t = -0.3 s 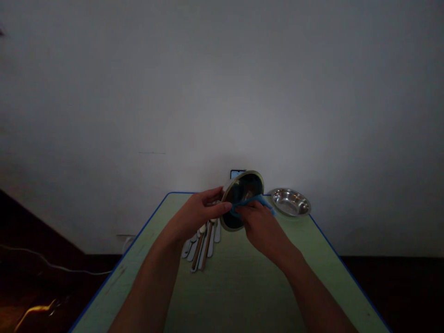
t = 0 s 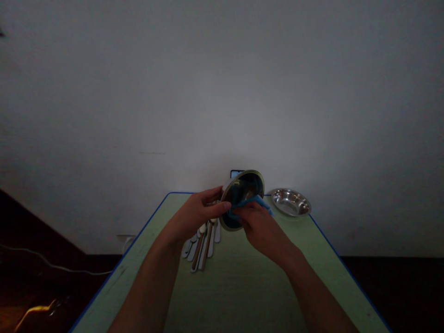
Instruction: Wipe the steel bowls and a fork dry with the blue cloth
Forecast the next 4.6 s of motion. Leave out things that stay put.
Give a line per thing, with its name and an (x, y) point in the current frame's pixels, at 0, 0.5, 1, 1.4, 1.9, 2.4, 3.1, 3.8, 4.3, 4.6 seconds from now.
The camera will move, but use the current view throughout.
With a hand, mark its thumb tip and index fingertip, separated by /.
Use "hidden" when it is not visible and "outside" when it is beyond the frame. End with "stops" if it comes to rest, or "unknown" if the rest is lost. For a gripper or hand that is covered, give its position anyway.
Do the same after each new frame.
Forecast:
blue cloth: (251, 204) (245, 207) (241, 208) (241, 206) (242, 203) (246, 198) (253, 192) (258, 189) (260, 189) (261, 190)
left hand: (233, 206)/(237, 191) (233, 205)/(237, 191) (230, 203)/(235, 190) (228, 202)/(235, 192) (227, 205)/(234, 200) (229, 204)/(236, 202) (232, 206)/(238, 202) (234, 208)/(240, 201) (234, 207)/(241, 198) (235, 207)/(242, 197)
right hand: (243, 219)/(229, 216) (238, 221)/(224, 211) (235, 222)/(220, 212) (235, 221)/(219, 206) (235, 220)/(220, 200) (239, 214)/(226, 193) (243, 209)/(232, 188) (249, 207)/(237, 186) (252, 206)/(242, 186) (252, 206)/(243, 187)

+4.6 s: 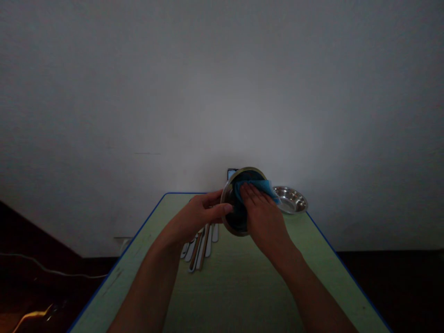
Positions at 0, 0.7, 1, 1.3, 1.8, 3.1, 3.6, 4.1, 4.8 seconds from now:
deep steel bowl: (245, 201) (244, 199) (244, 199) (244, 197) (243, 196) (241, 192) stops
blue cloth: (259, 190) (261, 193) (263, 194) (261, 196) (257, 198) (249, 204) (241, 207) (239, 211) (238, 211)
left hand: (234, 207)/(240, 197) (233, 207)/(237, 192) (234, 206)/(236, 191) (233, 205)/(235, 190) (231, 204)/(231, 186) (230, 203)/(230, 184) (225, 199)/(228, 183) (221, 198)/(228, 186) (221, 200)/(229, 189)
right hand: (250, 206)/(241, 187) (251, 209)/(243, 192) (251, 209)/(243, 194) (250, 212)/(241, 200) (248, 217)/(236, 204) (242, 220)/(227, 211) (239, 224)/(221, 211) (238, 226)/(221, 211) (236, 224)/(220, 206)

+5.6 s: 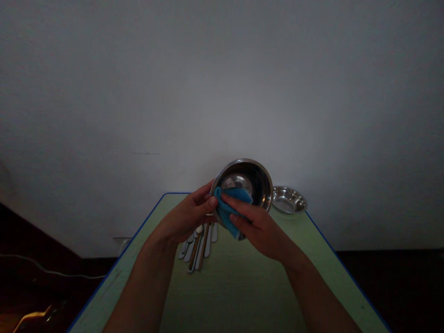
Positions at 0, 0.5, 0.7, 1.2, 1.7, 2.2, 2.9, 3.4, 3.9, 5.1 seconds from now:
deep steel bowl: (242, 193) (244, 196) (244, 195) (246, 196) (249, 197) (249, 199) (235, 209) (233, 224) (235, 227) (233, 220)
blue cloth: (232, 207) (233, 203) (234, 201) (235, 195) (238, 192) (239, 192) (250, 206) (264, 191) (244, 191) (249, 192)
left hand: (219, 199)/(225, 181) (221, 202)/(229, 182) (223, 203)/(229, 182) (227, 205)/(230, 180) (233, 206)/(230, 180) (235, 207)/(231, 180) (222, 194)/(227, 193) (219, 196)/(221, 212) (220, 196)/(220, 212) (223, 200)/(223, 210)
right hand: (231, 219)/(221, 192) (230, 215)/(223, 185) (231, 212)/(226, 183) (235, 207)/(234, 177) (238, 201)/(241, 173) (240, 197)/(242, 170) (255, 188)/(249, 188) (266, 189)/(270, 181) (243, 206)/(233, 199) (246, 209)/(229, 201)

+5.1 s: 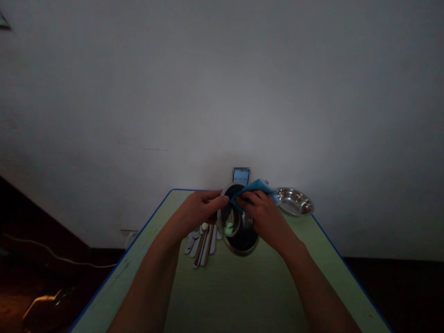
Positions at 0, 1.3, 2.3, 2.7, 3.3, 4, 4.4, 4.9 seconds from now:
deep steel bowl: (239, 219) (238, 213) (238, 206) (238, 202) stops
blue cloth: (256, 191) (257, 194) (257, 197) (255, 199) (252, 202) (245, 209) (237, 215) (240, 226)
left hand: (229, 198)/(229, 209) (228, 202)/(228, 188) (231, 202)/(228, 184) (230, 201)/(227, 180) (229, 201)/(226, 180) (231, 199)/(228, 179) stops
right hand: (253, 209)/(235, 200) (251, 210)/(238, 201) (257, 213)/(239, 203) (255, 215)/(238, 205) (253, 216)/(235, 206) (248, 220)/(227, 209) (242, 223)/(222, 212) (238, 224)/(218, 215)

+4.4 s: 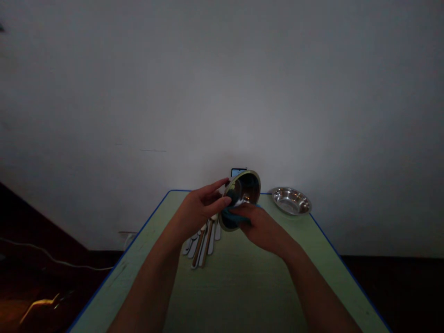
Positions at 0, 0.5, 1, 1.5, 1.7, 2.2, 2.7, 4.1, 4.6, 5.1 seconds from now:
blue cloth: (237, 216) (239, 225) (240, 231) (241, 234) (243, 235) (243, 235) (244, 234) (247, 215) (247, 213) (247, 211)
left hand: (231, 199)/(228, 180) (232, 199)/(230, 180) (232, 200)/(231, 181) (234, 203)/(234, 183) (234, 205)/(234, 185) (236, 211)/(237, 190) (237, 214)/(237, 191) (236, 214)/(237, 190) (235, 214)/(235, 190) (234, 207)/(232, 188)
right hand: (242, 223)/(222, 212) (238, 224)/(218, 215) (232, 226)/(219, 215) (233, 221)/(225, 209) (236, 219)/(227, 207) (239, 218)/(231, 206) (241, 213)/(235, 206) (248, 198)/(243, 195) unknown

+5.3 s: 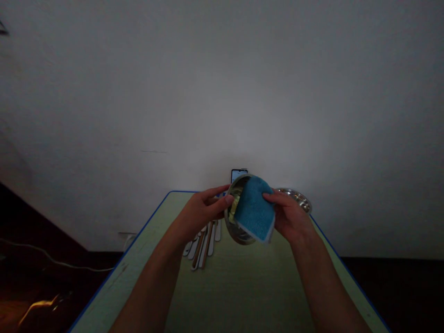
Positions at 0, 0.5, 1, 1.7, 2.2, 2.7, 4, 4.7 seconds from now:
deep steel bowl: (246, 210) (245, 218) (245, 222) (244, 219) (243, 217) (243, 213) (242, 201) (242, 200)
blue cloth: (255, 209) (281, 183) (258, 183) (256, 189) (257, 192) (259, 196) (250, 203) (244, 209)
left hand: (234, 196)/(232, 187) (230, 192)/(232, 196) (233, 192)/(232, 205) (234, 197)/(236, 201) (235, 201)/(234, 194) (234, 200)/(232, 190) (232, 195)/(228, 180) (232, 192)/(228, 178)
right hand: (262, 194)/(259, 189) (282, 190)/(279, 175) (256, 204)/(241, 195) (254, 208)/(239, 200) (257, 210)/(239, 203) (259, 212)/(241, 204) (250, 216)/(236, 209) (246, 221)/(230, 216)

